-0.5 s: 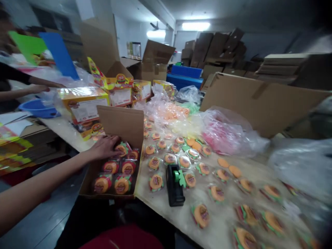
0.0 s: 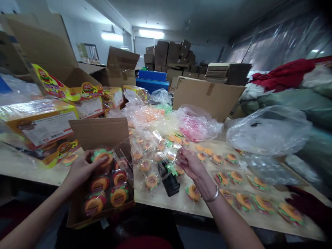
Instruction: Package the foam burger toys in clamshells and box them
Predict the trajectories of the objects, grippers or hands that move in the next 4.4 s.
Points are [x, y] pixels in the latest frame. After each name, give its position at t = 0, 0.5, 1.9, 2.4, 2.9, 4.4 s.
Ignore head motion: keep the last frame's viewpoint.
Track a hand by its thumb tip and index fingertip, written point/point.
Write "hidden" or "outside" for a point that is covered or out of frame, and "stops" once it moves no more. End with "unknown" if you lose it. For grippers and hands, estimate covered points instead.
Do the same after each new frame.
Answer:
clear plastic divider tray: [151, 158] [129, 168] [107, 185] [106, 185] [106, 184] [109, 178]
foam burger in clear clamshell: [103, 159] [74, 183] [107, 171] [100, 167] [100, 167] [103, 176]
left hand: [107, 157]/[102, 154] [78, 179]/[85, 173] [112, 165]/[113, 164] [106, 159]/[110, 161] [107, 162]/[109, 163] [110, 171]/[111, 166]
right hand: [179, 148]/[183, 156] [159, 146]/[157, 149] [120, 210]/[114, 180] [110, 205]/[112, 190] [112, 199]/[117, 195] [121, 199]/[122, 177]

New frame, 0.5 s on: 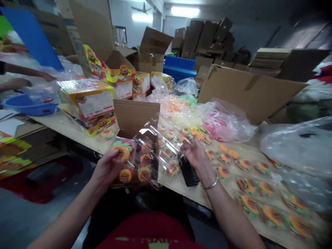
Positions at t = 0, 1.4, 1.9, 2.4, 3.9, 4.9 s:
clear plastic divider tray: [158, 151] [138, 160] [136, 160] [136, 159] [138, 155] [137, 157]
foam burger in clear clamshell: [122, 152] [140, 148] [135, 144] [135, 143] [137, 152] [129, 146]
left hand: [121, 150]/[124, 146] [142, 145]/[142, 144] [137, 139]/[140, 140] [138, 141]/[139, 142] [141, 149]/[140, 145] [131, 144]/[131, 141]
right hand: [191, 136]/[186, 138] [148, 184]/[144, 158] [140, 177]/[141, 165] [141, 173]/[144, 171] [147, 175]/[149, 156] [125, 170]/[128, 172]

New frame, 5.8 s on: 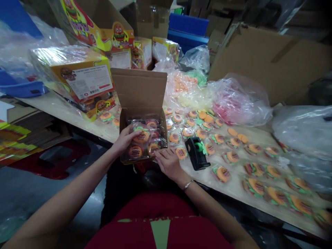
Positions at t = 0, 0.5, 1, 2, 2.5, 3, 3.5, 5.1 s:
foam burger in clear clamshell: [141, 136] [136, 115] [132, 118] stops
foam burger in clear clamshell: [181, 152] [181, 152] [181, 152] [179, 152] [173, 162] [155, 117] [152, 119] [152, 119]
foam burger in clear clamshell: [174, 138] [174, 138] [174, 138] [174, 138] [174, 138] [173, 138] [173, 142] [149, 127]
left hand: [142, 131]/[141, 128] [138, 115]/[132, 111] [132, 117]/[131, 113] [164, 154]/[165, 150] [176, 163]/[174, 143] [156, 120]/[152, 113] [139, 123]/[134, 111] [133, 140]/[133, 134]
right hand: [158, 158]/[154, 153] [158, 157]/[153, 153] [158, 158]/[153, 153] [178, 155]/[182, 150] [184, 161]/[183, 151] [172, 147]/[176, 134] [173, 150]/[177, 136] [152, 134]/[150, 116]

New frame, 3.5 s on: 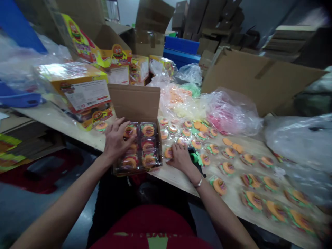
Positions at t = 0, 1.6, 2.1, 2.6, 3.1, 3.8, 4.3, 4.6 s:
foam burger in clear clamshell: [169, 153] [141, 138] [144, 142] [150, 140] stops
foam burger in clear clamshell: [112, 131] [112, 131] [116, 134] [121, 138] [127, 143] [133, 142] [132, 141] [130, 140]
foam burger in clear clamshell: hidden hidden hidden [163, 132] [165, 144] [177, 139] [129, 150] [129, 158]
foam burger in clear clamshell: [183, 142] [183, 142] [183, 142] [183, 142] [183, 142] [180, 143] [178, 144] [174, 143]
left hand: [134, 134]/[130, 122] [127, 151]/[128, 145] unknown
right hand: [168, 161]/[172, 147] [146, 145]/[144, 128] [147, 146]/[143, 136] [161, 137]/[162, 131] [162, 149]/[165, 139] [164, 143]/[176, 132] [178, 140]/[182, 140] [172, 144]/[177, 141]

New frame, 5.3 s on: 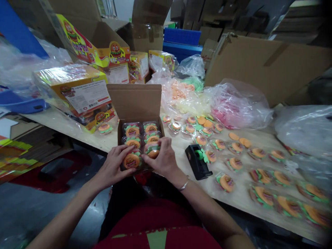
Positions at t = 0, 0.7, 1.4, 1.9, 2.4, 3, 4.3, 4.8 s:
foam burger in clear clamshell: [131, 160] [132, 161] [138, 152] [132, 157] stops
left hand: [134, 169]/[135, 148] [138, 173]/[132, 149] [145, 163]/[151, 150] [144, 167]/[150, 153] [153, 168]/[155, 154] [163, 162]/[165, 158] [97, 132]/[88, 128] unknown
right hand: [147, 154]/[160, 143] [159, 168]/[162, 144] [158, 162]/[161, 142] [164, 164]/[163, 152] [165, 163]/[164, 161] [167, 151]/[163, 149] [166, 148]/[162, 142] [166, 151]/[162, 145]

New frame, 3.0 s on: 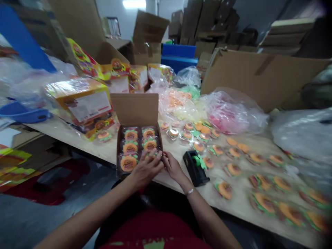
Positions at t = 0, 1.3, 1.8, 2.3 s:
open cardboard display box of burger toys: [139, 137] [135, 144] [128, 145] [113, 154]
left hand: [160, 169]/[163, 165] [97, 140]/[89, 136] unknown
right hand: [164, 157]/[161, 156] [163, 154]/[159, 148] [164, 157]/[160, 151] [151, 159]/[145, 155]

